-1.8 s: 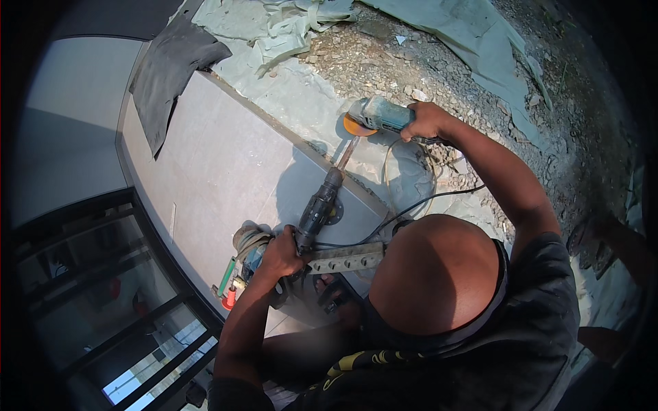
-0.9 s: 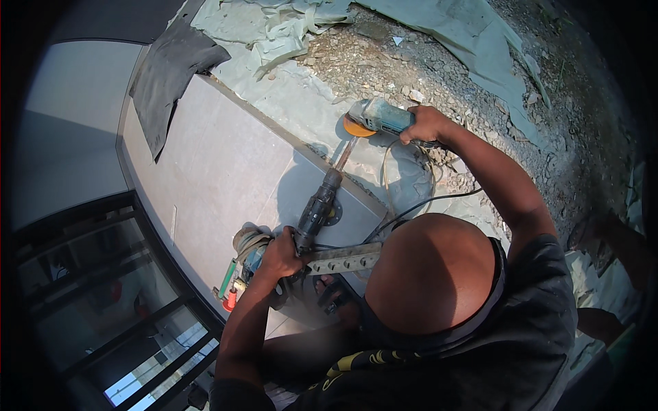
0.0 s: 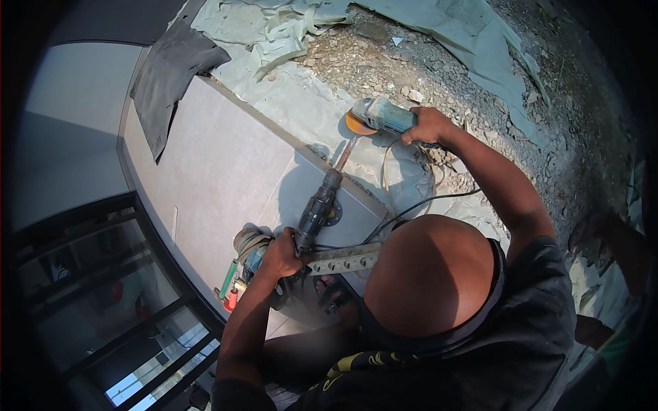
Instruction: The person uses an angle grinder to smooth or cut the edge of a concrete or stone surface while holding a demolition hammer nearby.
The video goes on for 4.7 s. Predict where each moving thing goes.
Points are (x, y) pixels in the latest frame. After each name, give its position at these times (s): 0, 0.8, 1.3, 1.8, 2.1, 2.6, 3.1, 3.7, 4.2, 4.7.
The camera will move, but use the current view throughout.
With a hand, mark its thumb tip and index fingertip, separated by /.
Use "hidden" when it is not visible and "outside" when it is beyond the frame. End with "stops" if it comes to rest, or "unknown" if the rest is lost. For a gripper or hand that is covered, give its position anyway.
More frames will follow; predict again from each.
teal angle grinder with orange disc: (386, 117) (391, 127) (399, 113) (272, 56) (202, 94) (315, 53) (375, 90) (404, 127) (420, 136) (404, 146)
demolition hammer with pointed chisel: (311, 226) (308, 225) (273, 249) (244, 254) (264, 247) (307, 247) (314, 265) (317, 260) (315, 262) (312, 259)
left hand: (311, 257)/(292, 234) (302, 262)/(296, 235) (268, 290)/(270, 254) (267, 283)/(249, 255) (286, 277)/(264, 253) (317, 273)/(293, 248) (320, 284)/(301, 262) stops
right hand: (408, 143)/(411, 119) (409, 159)/(415, 139) (414, 157)/(418, 135) (312, 113)/(320, 61) (240, 145)/(247, 72) (351, 111)/(364, 54) (398, 142)/(406, 109) (427, 177)/(427, 140) (433, 190)/(441, 153) (426, 190)/(431, 152)

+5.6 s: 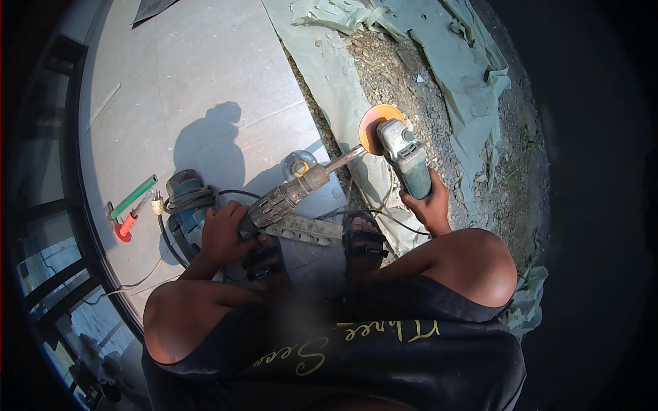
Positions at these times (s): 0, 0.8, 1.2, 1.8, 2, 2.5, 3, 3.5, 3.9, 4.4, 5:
teal angle grinder with orange disc: (403, 153) (403, 148) (410, 141) (381, 123) (371, 119) (364, 117) (363, 115) (367, 113) (364, 110) (369, 106) (370, 106)
demolition hammer with pointed chisel: (264, 212) (263, 210) (258, 193) (250, 176) (253, 176) (257, 170) stops
left hand: (254, 244)/(247, 208) (252, 243)/(247, 208) (243, 228)/(242, 193) (241, 210)/(234, 174) (244, 208)/(236, 175) (260, 191)/(237, 168) (268, 182)/(247, 174) stops
right hand: (403, 194)/(419, 169) (401, 190)/(416, 167) (406, 181)/(422, 162) (383, 160)/(396, 145) (376, 153)/(390, 137) (370, 151)/(383, 136) (375, 146)/(383, 133) (377, 143)/(382, 131) (380, 140)/(383, 130) (384, 133)/(387, 124) (383, 132)/(384, 125)

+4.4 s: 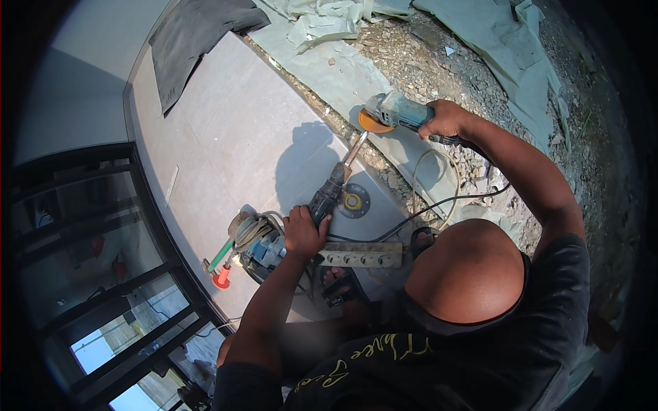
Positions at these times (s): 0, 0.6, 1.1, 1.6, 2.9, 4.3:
teal angle grinder with orange disc: (400, 112) (400, 112) (398, 111) (398, 112) (409, 110) (437, 162)
demolition hammer with pointed chisel: (320, 208) (319, 207) (319, 207) (319, 206) (319, 206) (304, 198)
left hand: (328, 216)/(308, 213) (329, 216)/(307, 212) (328, 217)/(306, 211) (328, 217)/(306, 212) (334, 219)/(306, 213) (298, 214)/(297, 211)
right hand: (423, 138)/(428, 123) (422, 137)/(425, 125) (419, 134)/(426, 126) (417, 132)/(423, 126) (425, 144)/(431, 126) (445, 202)/(461, 178)

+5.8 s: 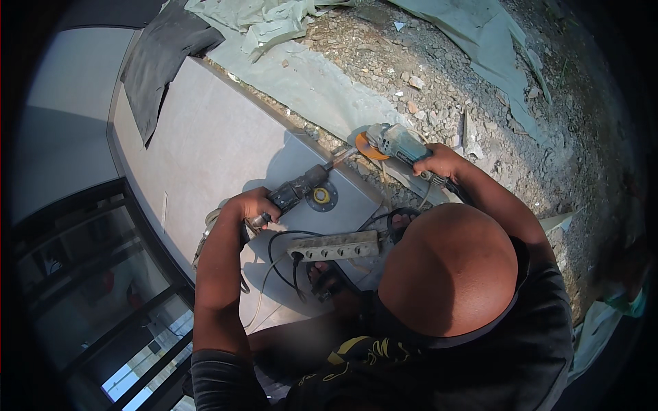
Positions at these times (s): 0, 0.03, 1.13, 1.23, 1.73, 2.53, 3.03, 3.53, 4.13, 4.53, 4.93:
teal angle grinder with orange disc: (397, 145) (397, 145) (396, 139) (395, 138) (393, 136) (394, 137) (395, 136) (395, 138) (392, 135) (390, 132) (389, 131)
right hand: (415, 173)/(419, 160) (416, 172)/(418, 158) (415, 162)/(416, 156) (415, 161)/(415, 156) (412, 159)/(415, 155) (413, 159)/(416, 154) (413, 161)/(416, 154) (414, 164)/(415, 153) (412, 160)/(414, 150) (410, 157)/(413, 146) (405, 153)/(409, 148)

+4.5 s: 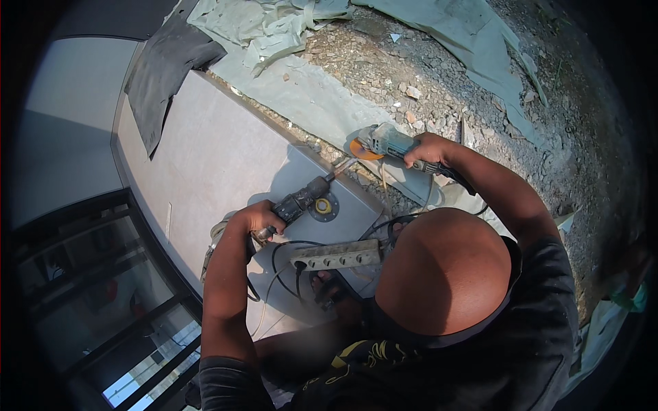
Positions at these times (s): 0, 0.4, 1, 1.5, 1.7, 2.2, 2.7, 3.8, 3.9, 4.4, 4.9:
teal angle grinder with orange disc: (389, 143) (387, 141) (384, 138) (382, 137) (383, 137) (403, 148) (399, 164) (411, 158) (408, 159) (400, 166) (399, 166)
demolition hammer with pointed chisel: (284, 212) (283, 212) (283, 212) (284, 211) (284, 210) (282, 206) (281, 205) (273, 193) stops
left hand: (279, 231)/(278, 226) (281, 232)/(280, 228) (282, 232)/(280, 228) (282, 232)/(280, 228) (282, 232)/(281, 228) (278, 226)/(275, 223) (277, 223)/(274, 223) (272, 211)/(265, 192) (273, 212)/(265, 193) stops
right hand: (408, 166)/(411, 156) (404, 162)/(408, 158) (401, 159)/(406, 157) (399, 157)/(405, 155) (401, 157)/(406, 153) (423, 182)/(428, 159) (418, 197)/(426, 169) (425, 195)/(434, 171) (423, 195)/(432, 170) (415, 199)/(426, 173) (414, 200)/(427, 173)

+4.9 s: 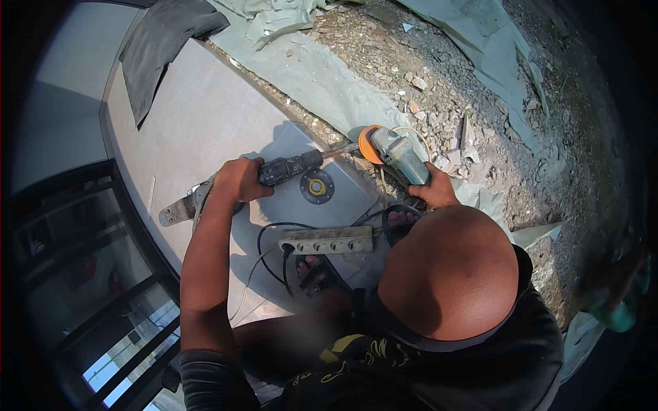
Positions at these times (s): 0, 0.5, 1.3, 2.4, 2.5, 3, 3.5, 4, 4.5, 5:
teal angle grinder with orange disc: (398, 154) (396, 153) (396, 151) (393, 145) (393, 145) (391, 142) (390, 141) stops

